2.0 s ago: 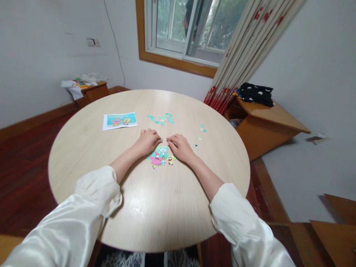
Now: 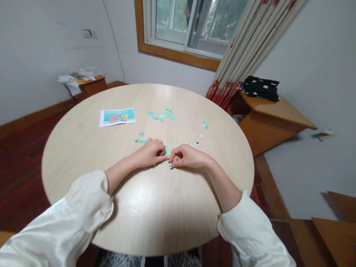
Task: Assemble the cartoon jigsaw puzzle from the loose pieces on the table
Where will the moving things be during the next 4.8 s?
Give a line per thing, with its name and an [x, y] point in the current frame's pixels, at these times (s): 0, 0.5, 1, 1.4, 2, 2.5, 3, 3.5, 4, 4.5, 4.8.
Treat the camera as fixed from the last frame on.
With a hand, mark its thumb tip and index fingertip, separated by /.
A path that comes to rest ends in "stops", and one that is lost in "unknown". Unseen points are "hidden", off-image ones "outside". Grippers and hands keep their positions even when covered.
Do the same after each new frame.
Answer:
left hand: [168, 157]/[160, 158] [169, 158]/[161, 158] [170, 159]/[171, 157] [170, 159]/[169, 158] [173, 162]/[165, 161] [171, 159]/[163, 160] [164, 159]/[170, 164] [163, 161]/[169, 167] [147, 134]/[149, 135] [140, 130]/[137, 128] [125, 122]/[130, 122]
right hand: [171, 167]/[170, 165] [172, 165]/[174, 162] [171, 165]/[176, 164] [171, 154]/[177, 154] [173, 153]/[177, 153] [173, 152]/[177, 153] [173, 152]/[178, 152] [173, 153]/[177, 153] [181, 138]/[185, 139] [182, 135]/[186, 137] [210, 119]/[204, 122]

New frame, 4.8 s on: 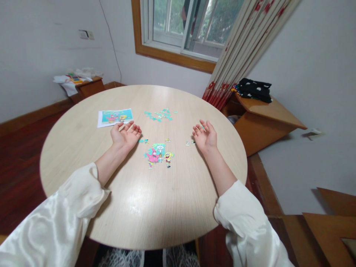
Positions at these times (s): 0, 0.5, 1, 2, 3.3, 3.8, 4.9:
yellow-green puzzle piece: [167, 140] [167, 140] [167, 140] [167, 141] [156, 157] [153, 163] [154, 165]
left hand: [123, 122]/[128, 122] [119, 124]/[124, 122] [112, 120]/[117, 121] [107, 120]/[109, 124] [156, 150]/[150, 150] [158, 157]/[150, 156] [160, 158]/[148, 153]
right hand: [205, 119]/[200, 122] [208, 120]/[203, 127] [212, 121]/[211, 126] [169, 149]/[166, 144] [160, 161]/[155, 161] [155, 168]/[154, 169] [177, 141]/[177, 148]

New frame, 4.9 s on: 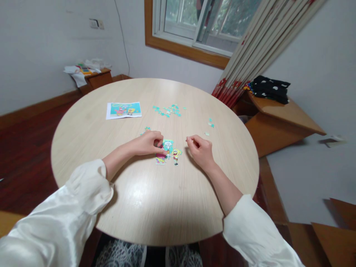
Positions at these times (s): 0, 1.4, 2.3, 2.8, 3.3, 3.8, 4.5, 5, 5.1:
left hand: [168, 155]/[156, 148] [139, 119]/[139, 122] [142, 134]/[144, 134] [153, 137]/[155, 135] [144, 130]/[148, 129] [142, 130]/[146, 131] [140, 128]/[144, 129] stops
right hand: [186, 139]/[186, 145] [195, 133]/[194, 140] [194, 133]/[194, 141] [194, 133]/[194, 141] [196, 133]/[196, 140] [206, 139]/[201, 138] [209, 140]/[202, 138] [202, 140]/[199, 141] [203, 138]/[200, 140]

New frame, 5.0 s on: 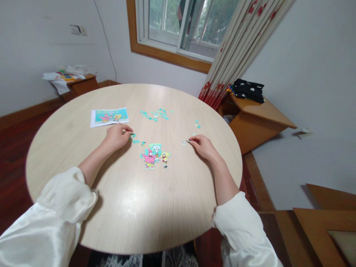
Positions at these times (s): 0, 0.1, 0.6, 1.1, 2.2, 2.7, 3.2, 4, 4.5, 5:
white puzzle piece with black spot: [189, 142] [189, 140] [165, 152] [157, 164] [159, 165] stops
left hand: [127, 133]/[132, 133] [127, 134]/[133, 133] [145, 140]/[144, 139] [154, 160]/[156, 153] [153, 161]/[156, 156] [153, 161]/[156, 157] [159, 164]/[159, 162] [159, 163]/[160, 165] [158, 162]/[159, 164] [155, 153]/[158, 157]
right hand: [190, 141]/[188, 142] [191, 139]/[188, 142] [168, 151]/[165, 155] [159, 165]/[160, 168] [162, 165]/[165, 169] [167, 158]/[165, 160] [165, 163]/[161, 161] [165, 161]/[162, 161] [164, 161]/[167, 163] [168, 157]/[168, 158]

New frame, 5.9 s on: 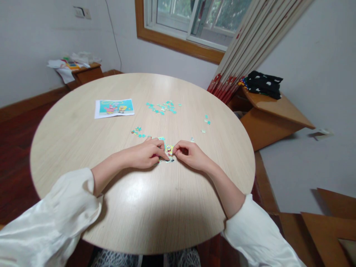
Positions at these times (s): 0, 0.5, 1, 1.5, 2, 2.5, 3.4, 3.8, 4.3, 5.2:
pale blue puzzle piece: [192, 139] [192, 139] [192, 139] [192, 139] [192, 139] [191, 142] [189, 142] [189, 141] [189, 142] [161, 157]
left hand: [156, 158]/[169, 163] [153, 145]/[158, 148] [158, 149]/[157, 150] [155, 140]/[155, 143] [153, 135]/[155, 137] [150, 132]/[153, 134] [150, 134]/[154, 135] [151, 135]/[154, 136] [152, 135]/[154, 137] [156, 142]/[158, 143]
right hand: [177, 153]/[173, 156] [171, 163]/[169, 159] [171, 162]/[169, 160] [193, 133]/[193, 136] [200, 135]/[196, 133] [191, 142]/[191, 142] [190, 144]/[188, 142] [190, 144]/[187, 140] [190, 144]/[188, 142] [162, 158]/[159, 161]

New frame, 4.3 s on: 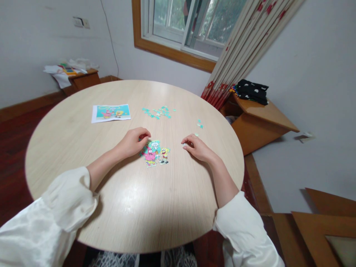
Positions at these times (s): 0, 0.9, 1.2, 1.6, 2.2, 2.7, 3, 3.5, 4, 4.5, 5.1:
pale blue puzzle piece: [183, 145] [156, 159] [156, 159] [156, 158] [157, 157] stops
left hand: [147, 138]/[150, 140] [151, 145]/[153, 146] [153, 151]/[155, 149] [154, 152]/[155, 150] [154, 152]/[155, 151] [154, 150]/[155, 150] [156, 150]/[157, 152] [136, 128]/[139, 129] [130, 130]/[134, 131] [123, 125]/[127, 126] [125, 127]/[130, 126]
right hand: [184, 147]/[182, 145] [157, 160]/[154, 162] [157, 160]/[152, 162] [157, 159]/[153, 161] [160, 156]/[157, 159] [171, 149]/[166, 153] [180, 142]/[175, 145] [177, 148]/[177, 153] [178, 148]/[176, 152] [181, 145]/[178, 149] [184, 143]/[181, 146]

